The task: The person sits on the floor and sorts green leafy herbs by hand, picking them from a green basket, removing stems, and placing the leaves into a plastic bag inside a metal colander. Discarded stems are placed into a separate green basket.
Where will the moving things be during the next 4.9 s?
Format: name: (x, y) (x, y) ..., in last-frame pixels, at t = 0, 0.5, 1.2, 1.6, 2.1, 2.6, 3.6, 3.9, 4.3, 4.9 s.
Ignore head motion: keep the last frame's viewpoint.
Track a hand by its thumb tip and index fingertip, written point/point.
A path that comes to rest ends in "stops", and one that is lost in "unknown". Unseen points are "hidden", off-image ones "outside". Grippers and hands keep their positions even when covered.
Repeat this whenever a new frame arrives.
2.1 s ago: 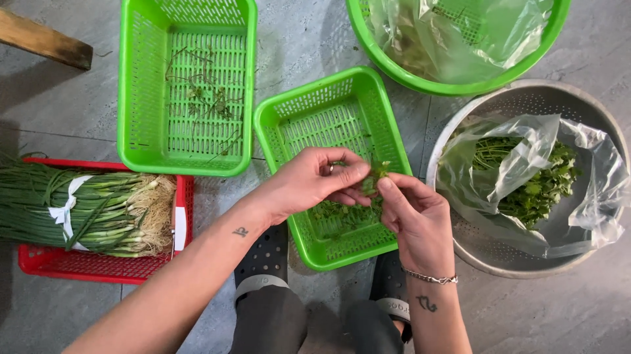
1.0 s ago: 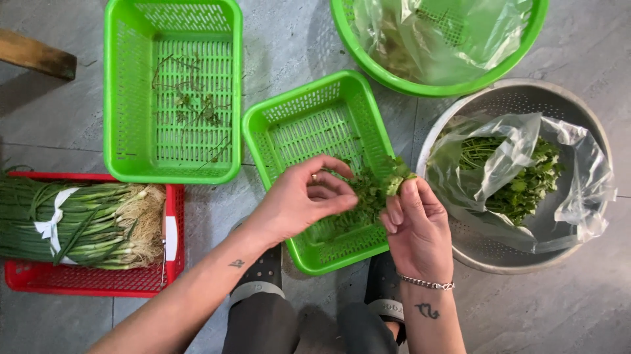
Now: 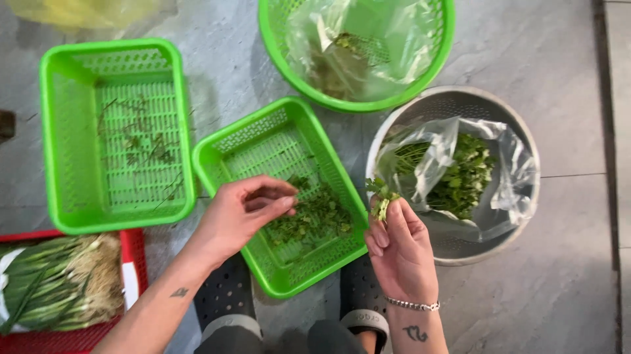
green herb sprig: hidden hidden hidden hidden (309, 191) (352, 203) (564, 194) (520, 179) hidden hidden
left hand: (292, 204)/(296, 195) (255, 183)/(258, 180) (140, 164)/(121, 142) (216, 172)/(220, 159) (265, 171)/(296, 171) (272, 169)/(323, 171) (245, 161)/(261, 157) (246, 167)/(258, 162) (273, 192)/(264, 197) (303, 195)/(302, 191)
right hand: (393, 207)/(395, 223) (497, 185)/(506, 173) (305, 193)/(309, 180) (301, 188)/(304, 182) (317, 204)/(320, 193) (360, 214)/(361, 209) (568, 207)/(582, 203) (525, 190)/(537, 183) (449, 206)/(455, 194) (331, 225)/(331, 205)

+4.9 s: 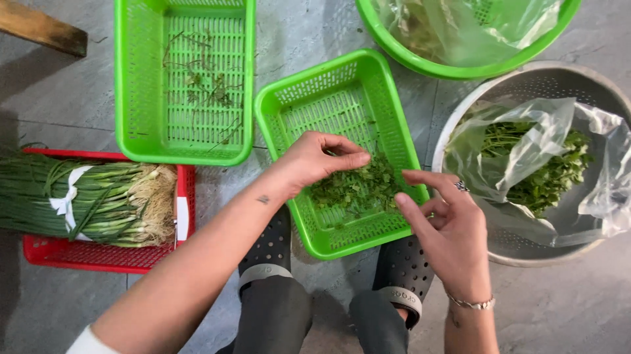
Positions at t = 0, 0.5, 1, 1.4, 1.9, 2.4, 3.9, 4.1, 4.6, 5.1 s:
small thin herb sprig: (373, 163) (416, 183) hidden hidden hidden hidden hidden hidden hidden hidden
broad-leaf herb sprig: hidden hidden hidden hidden (355, 179) (408, 189) (384, 192) (386, 195) (386, 198) (389, 202)
left hand: (369, 162)/(366, 159) (408, 163)/(413, 161) (333, 160)/(330, 161) (297, 185)/(312, 159) (361, 197)/(356, 170) (404, 217)/(400, 179) (387, 206)/(380, 196) (391, 213)/(385, 193) (392, 187)/(390, 178) (299, 114)/(304, 113)
right hand: (399, 199)/(402, 178) (425, 193)/(412, 194) (615, 200)/(582, 213) (472, 213)/(481, 194) (415, 209)/(415, 187) (410, 202)/(410, 202) (390, 204)/(390, 193) (395, 203)/(396, 195) (395, 204)/(396, 196) (405, 205)/(401, 198)

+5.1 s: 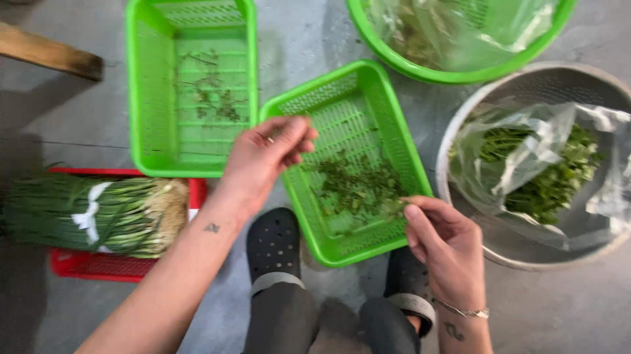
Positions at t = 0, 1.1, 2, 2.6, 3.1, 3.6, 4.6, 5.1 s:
broad-leaf herb sprig: (394, 206) (383, 204) (390, 205) (381, 198) (383, 193) (392, 200) (422, 204) (449, 206)
left hand: (302, 125)/(308, 123) (351, 139)/(427, 136) (354, 141)/(427, 132) (341, 137)/(415, 125) (327, 128)/(413, 110) (332, 128)/(418, 107) (371, 156)/(466, 134) (409, 168)/(502, 151)
right hand: (410, 210)/(406, 202) (434, 208)/(440, 189) (414, 215)/(416, 209) (506, 99)/(500, 103) (447, 148)/(445, 149) (411, 206)/(410, 200) (481, 186)/(433, 145) (495, 194)/(462, 169)

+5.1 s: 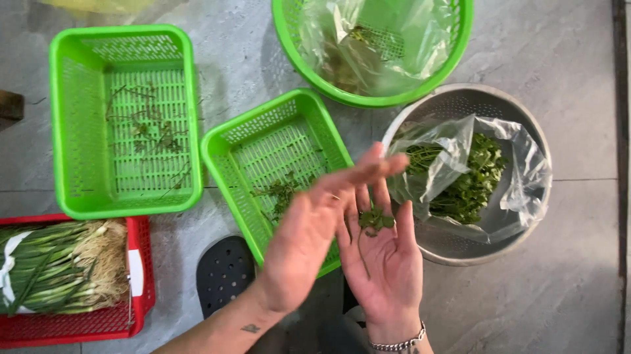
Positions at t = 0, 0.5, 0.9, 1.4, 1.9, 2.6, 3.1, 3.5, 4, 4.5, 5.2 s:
broad-leaf herb sprig: (375, 219) (390, 213) (391, 212) (493, 206) hidden hidden hidden hidden hidden hidden hidden
wilted herb sprig: hidden hidden hidden hidden hidden hidden hidden hidden (293, 198) (310, 201) (329, 224)
left hand: (308, 194)/(386, 172) (391, 242)/(372, 223) (387, 237)/(381, 230) (371, 211)/(372, 207) (378, 118)/(369, 117) (287, 108)/(284, 131) (294, 229)/(296, 182) (294, 195)/(300, 187) (296, 203)/(293, 195) (313, 192)/(320, 186) (324, 214)/(346, 197)
right hand: (410, 204)/(381, 185) (441, 207)/(397, 164) (442, 206)/(395, 164) (569, 213)/(523, 161) outside (416, 220)/(399, 206) (316, 306)/(310, 298) (322, 296)/(320, 297) (322, 262)/(318, 254) (323, 218)/(321, 210) (339, 224)/(334, 220)

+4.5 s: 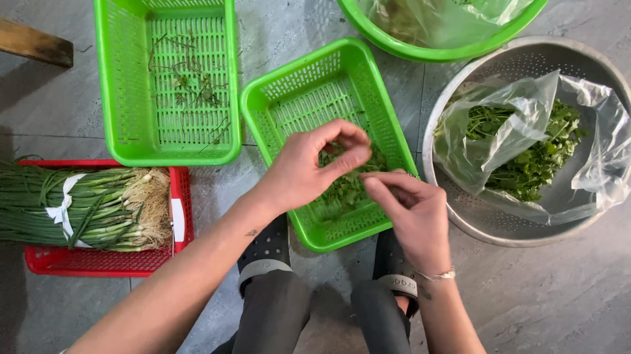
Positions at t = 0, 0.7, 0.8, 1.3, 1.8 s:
wilted herb sprig: (360, 162) (378, 189) (375, 197) (388, 206) (443, 206)
left hand: (366, 152)/(371, 148) (374, 177)/(402, 160) (374, 183)/(408, 178) (399, 169)/(401, 162) outside
right hand: (368, 183)/(366, 175) (387, 190)/(381, 186) (388, 195)/(381, 198) (392, 201)/(386, 197) (476, 194)/(462, 188)

